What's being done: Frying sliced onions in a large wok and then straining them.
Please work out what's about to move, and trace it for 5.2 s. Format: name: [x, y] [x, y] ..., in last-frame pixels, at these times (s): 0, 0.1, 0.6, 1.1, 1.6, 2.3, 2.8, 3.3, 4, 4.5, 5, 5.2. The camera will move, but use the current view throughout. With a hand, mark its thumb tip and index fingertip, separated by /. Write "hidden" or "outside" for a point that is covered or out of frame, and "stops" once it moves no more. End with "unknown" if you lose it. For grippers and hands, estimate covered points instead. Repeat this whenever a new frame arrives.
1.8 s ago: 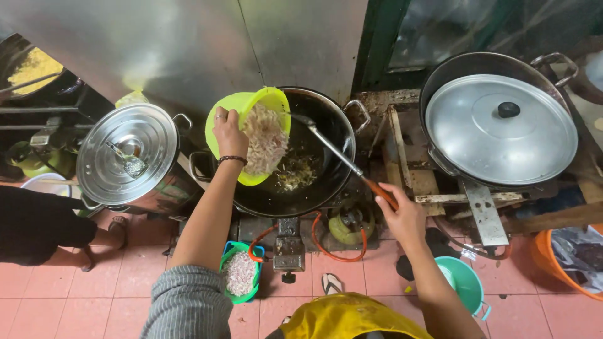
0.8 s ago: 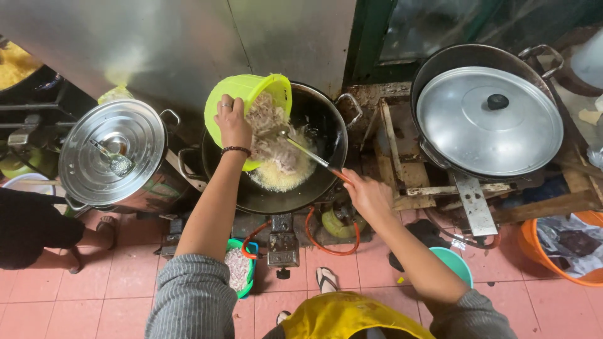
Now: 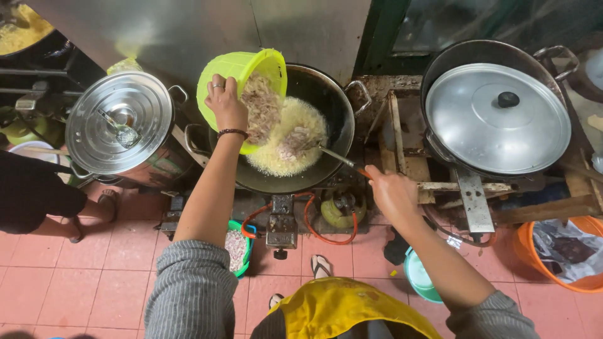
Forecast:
lime green plastic colander: [243, 97] [243, 93] [244, 89] [242, 90] [253, 101] [261, 95] [240, 87] [212, 81] [212, 77] [242, 71] stops
metal spatula with wooden handle: [337, 157] [329, 154] [327, 150] [344, 134] [325, 113] [320, 140] [338, 149] [342, 149] [315, 137] [326, 134] [347, 144] [333, 141]
left hand: [233, 99]/[235, 91] [233, 98]/[235, 88] [230, 92]/[229, 83] [229, 93]/[231, 84] [253, 112]/[252, 99] [257, 112]/[262, 105] [226, 103]/[226, 94] [183, 111]/[172, 104] [181, 117]/[167, 112] [204, 113]/[192, 110] [200, 117]/[191, 116] [201, 117]/[190, 116]
right hand: [370, 183]/[369, 169] [359, 178]/[359, 167] [350, 169]/[354, 160] [370, 159]/[375, 152] [355, 147]/[359, 138] [352, 170]/[354, 157] [373, 182]/[376, 167] [366, 149]/[377, 161] [343, 160]/[349, 156] [350, 155]/[358, 150] [371, 143]/[381, 149] [343, 153]/[349, 161]

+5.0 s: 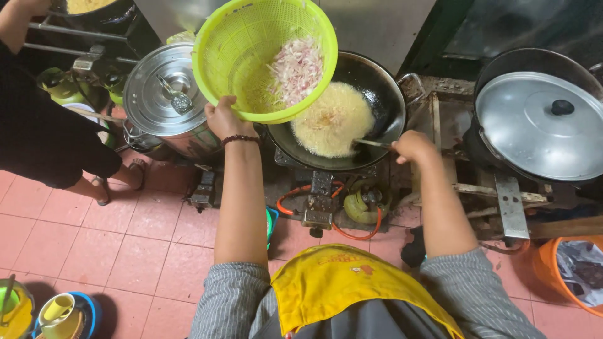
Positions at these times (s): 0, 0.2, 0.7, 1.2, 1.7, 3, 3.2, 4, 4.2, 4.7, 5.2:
lime green plastic colander: [265, 58] [265, 57] [263, 62] [274, 65] [191, 106] [222, 230] [239, 237] stops
metal spatula with wooden handle: [367, 142] [352, 138] [363, 131] [352, 129] [351, 132] [348, 141] [358, 139] [340, 164] [344, 152] [360, 141] [345, 121]
left hand: [230, 99]/[221, 98] [232, 99]/[221, 97] [230, 102]/[219, 98] [250, 115]/[247, 104] [180, 159]/[168, 149] [222, 256]/[222, 264] [237, 266]/[232, 276] [233, 307]/[233, 312] [231, 288]/[233, 301] [222, 212]/[220, 211] [227, 202]/[226, 199]
right hand: [392, 143]/[401, 150] [361, 151]/[366, 159] [376, 152]/[383, 149] [376, 159]/[377, 148] [378, 158]/[377, 147] [382, 183]/[383, 173] [397, 185]/[398, 174] [367, 186]/[367, 183] [373, 180]/[374, 168] [383, 164]/[388, 156] [372, 138]/[376, 132]

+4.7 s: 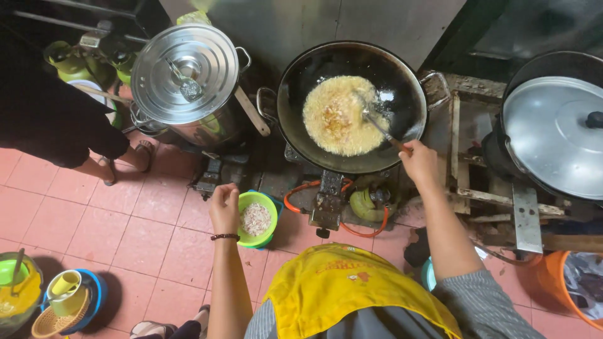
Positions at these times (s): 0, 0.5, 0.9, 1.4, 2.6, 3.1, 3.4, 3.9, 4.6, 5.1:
metal spatula with wooden handle: [379, 127] [365, 105] [385, 129] [365, 130] [361, 137] [390, 133] [367, 124] [366, 145] [339, 121] [318, 125]
left hand: [235, 190]/[234, 189] [246, 182]/[244, 179] [242, 179]/[241, 177] [245, 180]/[244, 179] [245, 180]/[245, 178] [238, 186]/[239, 185] [232, 190]/[233, 187] [241, 190]/[241, 188] [240, 184]/[241, 182] [245, 184]/[246, 182]
right hand: [400, 152]/[406, 144] [391, 124]/[396, 119] [397, 157]/[404, 153] [376, 160]/[383, 152] [400, 161]/[396, 150] [409, 144]/[420, 150] [385, 143]/[388, 139] [381, 163]/[386, 162] [351, 152]/[355, 148] [331, 152]/[336, 149]

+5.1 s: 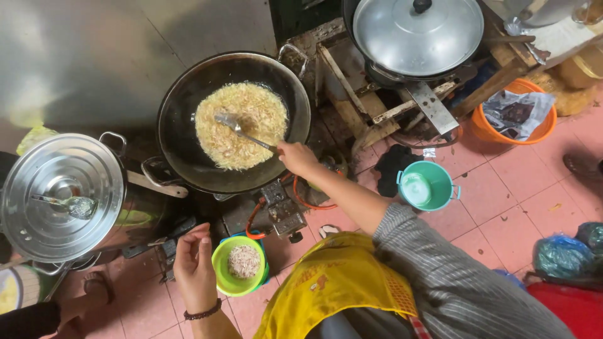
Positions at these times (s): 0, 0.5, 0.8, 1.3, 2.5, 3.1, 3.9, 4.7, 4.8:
metal spatula with wooden handle: [252, 138] [262, 140] [272, 125] [280, 131] [309, 62] [272, 43] [234, 124] [275, 103] [281, 106]
left hand: [205, 238]/[206, 236] [205, 243]/[205, 242] [207, 240]/[206, 241] [208, 242]/[209, 241] [211, 237]/[212, 234] [228, 225]/[228, 222] [218, 217]/[218, 212] [214, 212]/[215, 209] [215, 211]/[216, 208]
right hand: [279, 155]/[281, 149] [290, 157]/[289, 147] [295, 144]/[297, 136] [308, 152]/[310, 145] [337, 71]/[337, 62] [299, 35]/[299, 30] [266, 133]/[261, 130] [309, 118]/[297, 107] [321, 123]/[309, 111]

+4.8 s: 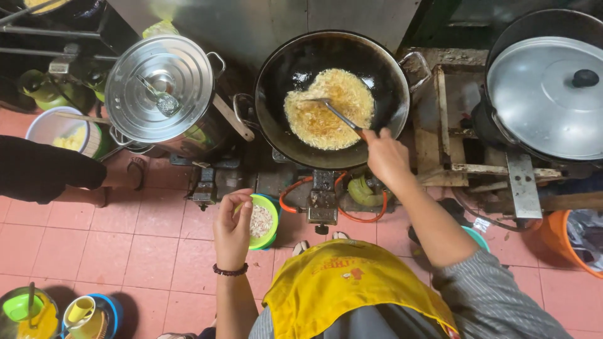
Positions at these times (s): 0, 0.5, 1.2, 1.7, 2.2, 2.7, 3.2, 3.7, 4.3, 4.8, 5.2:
metal spatula with wooden handle: [340, 116] [328, 132] [364, 137] [385, 123] [372, 119] [353, 140] [391, 92] [374, 99] [365, 101] [355, 125] [353, 111]
left hand: [247, 203]/[249, 200] [259, 195]/[260, 192] [261, 193]/[261, 191] [264, 192]/[263, 190] [268, 189]/[268, 187] [269, 190]/[269, 187] [263, 191]/[263, 190] [264, 193]/[263, 191] [265, 195]/[263, 192] [256, 198]/[256, 196] [263, 200]/[263, 198]
right hand: [374, 147]/[365, 131] [358, 168]/[357, 152] [397, 169]/[391, 153] [419, 164]/[419, 144] [391, 165]/[398, 167] [376, 180]/[382, 183] [403, 160]/[407, 156] [386, 168]/[392, 170] [383, 169]/[387, 172] [379, 182]/[388, 186] [371, 168]/[379, 173]

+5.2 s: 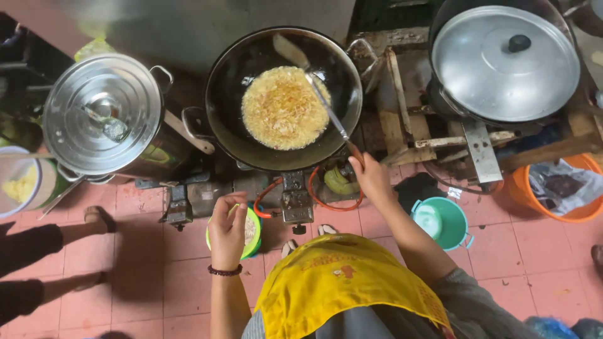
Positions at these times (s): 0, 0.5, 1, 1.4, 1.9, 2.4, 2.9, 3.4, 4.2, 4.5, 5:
metal spatula with wooden handle: [325, 105] [303, 120] [336, 136] [342, 135] [317, 110] [311, 109] [309, 112] [314, 112] [309, 97] [305, 53] [282, 104]
left hand: [245, 206]/[245, 204] [236, 199]/[237, 195] [272, 187]/[272, 184] [255, 193]/[254, 190] [247, 202]/[245, 200] [251, 204]/[249, 201] [252, 207]/[250, 204] [250, 209]/[248, 206] [245, 211]/[244, 208] stops
right hand: [351, 158]/[360, 161] [331, 171]/[339, 172] [355, 194]/[362, 196] [367, 186]/[373, 172] [339, 142]/[340, 133] [338, 138]/[339, 128] [342, 133]/[342, 124] [350, 129]/[348, 120] [346, 112]/[343, 101] [327, 83]/[322, 69] [320, 134]/[312, 118]

